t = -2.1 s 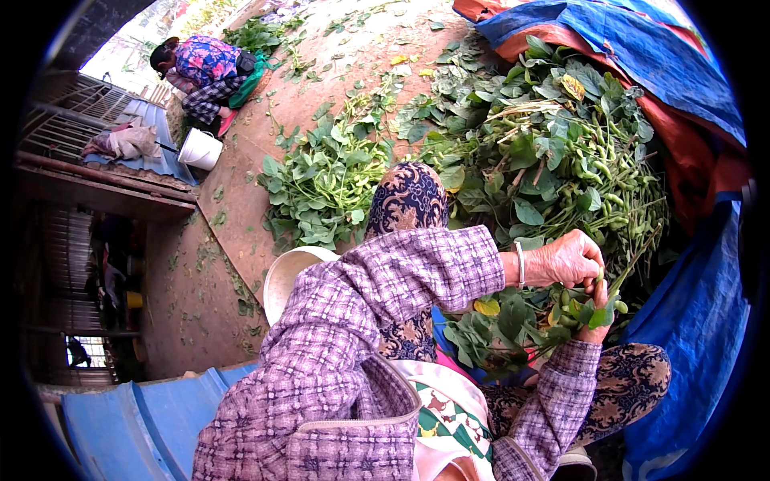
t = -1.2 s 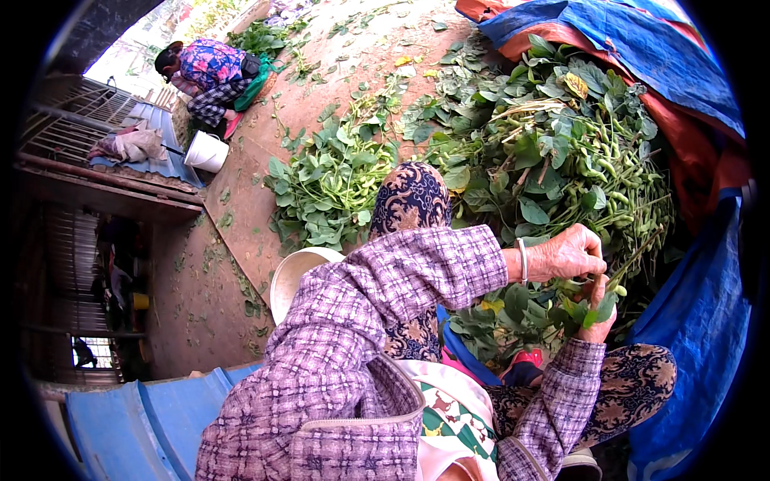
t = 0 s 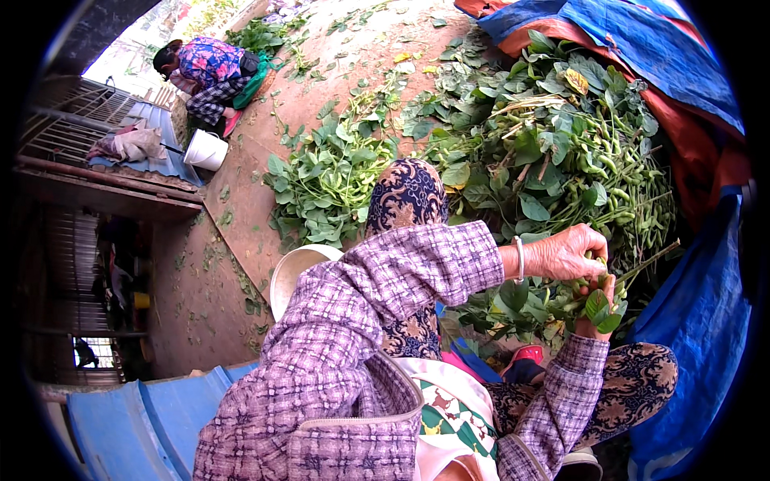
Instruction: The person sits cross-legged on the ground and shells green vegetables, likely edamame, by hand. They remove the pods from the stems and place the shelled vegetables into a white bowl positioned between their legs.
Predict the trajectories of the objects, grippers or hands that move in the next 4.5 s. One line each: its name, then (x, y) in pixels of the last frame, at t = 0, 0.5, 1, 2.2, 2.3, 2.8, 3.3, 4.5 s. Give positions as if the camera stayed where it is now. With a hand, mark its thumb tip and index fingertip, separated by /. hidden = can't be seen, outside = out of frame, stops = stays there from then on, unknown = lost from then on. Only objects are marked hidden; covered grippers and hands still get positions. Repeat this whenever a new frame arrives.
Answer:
leafy edamame stalk with pods: (590, 296) (584, 306) (571, 288) (576, 312) (575, 313) (581, 315) (579, 315) (560, 301)
left hand: (600, 274)/(597, 267) (600, 291)/(596, 284) (583, 255)/(583, 256) (597, 270)/(598, 275) (595, 273)/(595, 275) (601, 278)/(606, 277) (602, 277)/(601, 278) (580, 281)/(575, 273)
right hand: (613, 275)/(599, 271) (604, 276)/(591, 272) (593, 282)/(585, 262) (604, 284)/(589, 284) (603, 285)/(588, 288) (608, 290)/(591, 285) (608, 286)/(589, 285) (588, 278)/(573, 283)

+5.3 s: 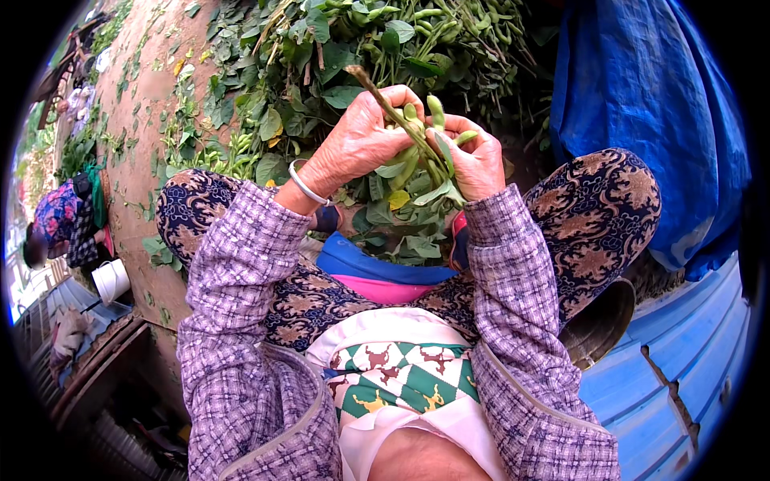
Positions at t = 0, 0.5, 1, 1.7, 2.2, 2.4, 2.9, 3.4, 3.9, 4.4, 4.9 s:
leafy edamame stalk with pods: (428, 154) (441, 159) (446, 170) (448, 174) (458, 180) (468, 175) (454, 184) (453, 180) (459, 182) (433, 182) (441, 173)
left hand: (428, 128)/(424, 126) (421, 109)/(428, 114) (416, 119)/(425, 126) (422, 127)/(431, 134) (425, 122)/(433, 131) (413, 117)/(424, 126) (427, 133)/(441, 135) (428, 127)/(442, 128) (434, 133)/(445, 133) (425, 136)/(422, 142) (429, 124)/(424, 131)
right hand: (433, 133)/(431, 120) (448, 132)/(439, 125) (463, 131)/(446, 133) (450, 138)/(439, 139) (459, 131)/(448, 143) (464, 124)/(449, 132) (443, 142)/(426, 147) (443, 139)/(425, 142) (453, 141)/(433, 144) (433, 151)/(428, 160) (446, 124)/(426, 142)

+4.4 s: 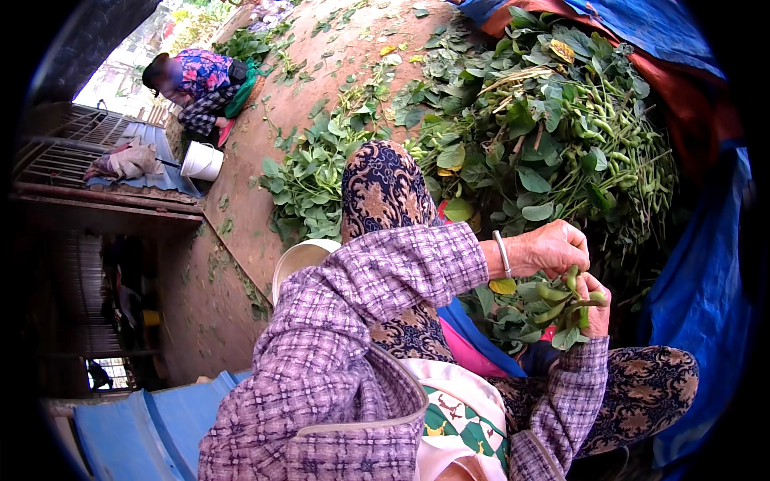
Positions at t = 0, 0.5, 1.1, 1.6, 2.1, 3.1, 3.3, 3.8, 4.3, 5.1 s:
leafy edamame stalk with pods: (565, 301) (573, 297) (572, 271) (577, 275) (584, 279) (585, 282) (582, 281) (584, 282) (579, 264) (563, 283)
left hand: (587, 266)/(581, 268) (593, 258)/(585, 260) (589, 240)/(585, 244) (579, 238)/(584, 241) (585, 259)/(591, 260) (592, 260)/(598, 261) (587, 258)/(596, 258) (586, 265)/(591, 263) (585, 246)/(586, 247) (571, 218)/(573, 231)
right hand: (576, 277)/(567, 281) (597, 263)/(573, 266) (581, 266)/(567, 263) (587, 266)/(572, 268) (595, 255)/(576, 255) (591, 245)/(574, 244) (590, 244)/(572, 242) (588, 249)/(571, 246) (592, 263)/(582, 258) (582, 266)/(563, 262)

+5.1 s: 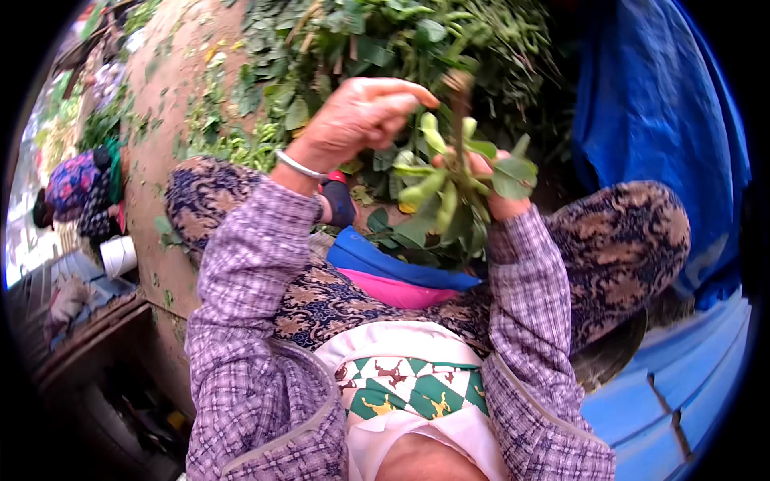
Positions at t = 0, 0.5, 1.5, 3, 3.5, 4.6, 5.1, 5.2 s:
leafy edamame stalk with pods: (457, 174) (482, 192) (481, 199) (449, 200) (459, 197) (472, 183) (467, 176) (470, 176)
left hand: (419, 100)/(433, 113) (457, 147)/(472, 156) (459, 153)/(472, 165) (454, 151)/(450, 163) (454, 153)/(451, 159) (455, 148)/(461, 146) (453, 143)/(461, 138) (449, 144)/(457, 139)
right hand: (467, 145)/(446, 151) (492, 161)/(480, 184) (488, 167)/(477, 194) (456, 173)/(457, 187) (463, 173)/(453, 173) (485, 148)/(465, 151) (489, 148)/(463, 146) (492, 149)/(463, 146)

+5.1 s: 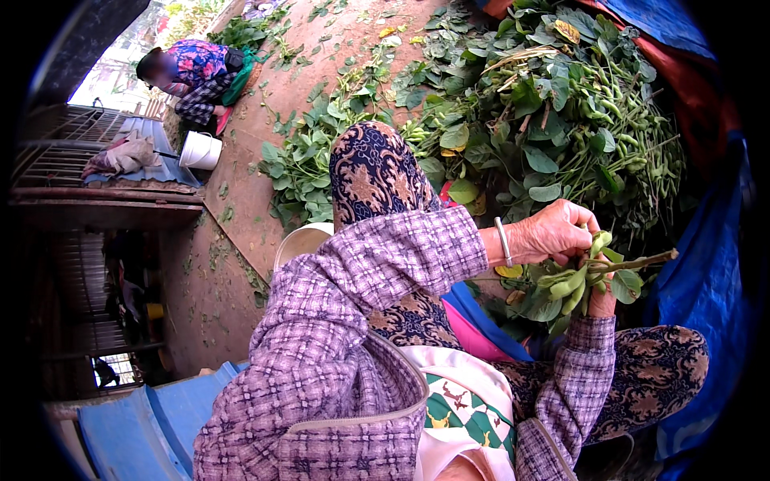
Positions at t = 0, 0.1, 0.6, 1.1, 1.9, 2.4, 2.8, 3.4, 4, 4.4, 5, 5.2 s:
leafy edamame stalk with pods: (582, 272) (587, 273) (580, 261) (576, 250) (602, 239) (591, 245) (598, 241) (605, 238) (606, 250) (612, 255) (605, 244) (606, 241)
left hand: (593, 244)/(597, 243) (593, 244)/(598, 243) (595, 245)/(599, 241) (593, 231)/(591, 233) (589, 211)/(588, 215) (585, 227)/(584, 228) (594, 226)/(592, 227) (592, 213)/(598, 221) (595, 215)/(601, 219) (601, 220)/(607, 226) (596, 234)/(590, 238) (595, 232)/(590, 237)
right hand: (603, 257)/(585, 245) (605, 259)/(587, 246) (594, 239)/(571, 238) (564, 266)/(563, 247) (600, 244)/(593, 232) (573, 273)/(577, 245) (589, 257)/(584, 246) (598, 249)/(584, 236) (599, 242)/(585, 240) (605, 246)/(588, 240) (595, 250)/(584, 244) (593, 251)/(587, 248)

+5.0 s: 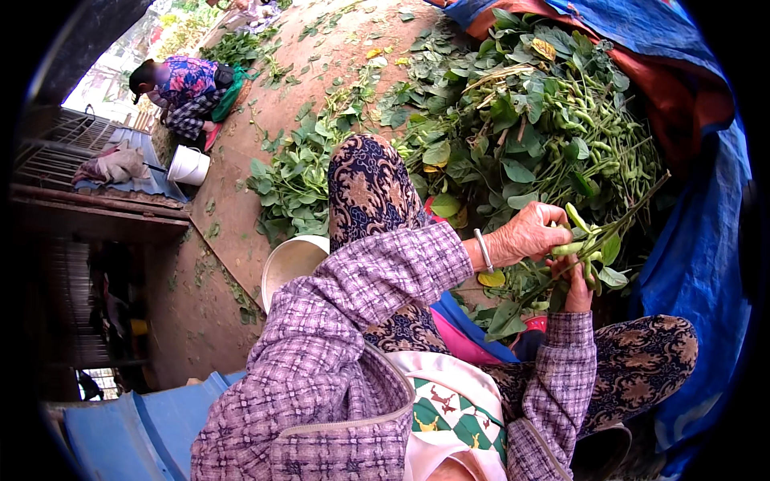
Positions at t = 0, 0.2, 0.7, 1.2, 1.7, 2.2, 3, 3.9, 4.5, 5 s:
leafy edamame stalk with pods: (584, 247) (585, 244) (589, 264) (547, 298) (584, 300) (580, 292) (484, 242) (497, 259) (490, 259) (481, 248)
left hand: (573, 236)/(569, 241) (573, 235)/(568, 240) (565, 269)/(561, 273) (521, 287)/(532, 285) (335, 240)/(336, 252) (335, 228)/(338, 215) (478, 275)/(491, 259) (480, 293)/(499, 281) (462, 259)/(481, 267) (458, 277)/(465, 269)
right hand: (575, 254)/(564, 249) (573, 255)/(568, 253) (582, 267)/(570, 269) (551, 300)/(537, 281) (588, 310)/(578, 282) (596, 303)/(587, 271) (578, 408)/(572, 424) (605, 434)/(603, 445) (369, 348)/(402, 338) (530, 458)/(539, 465)

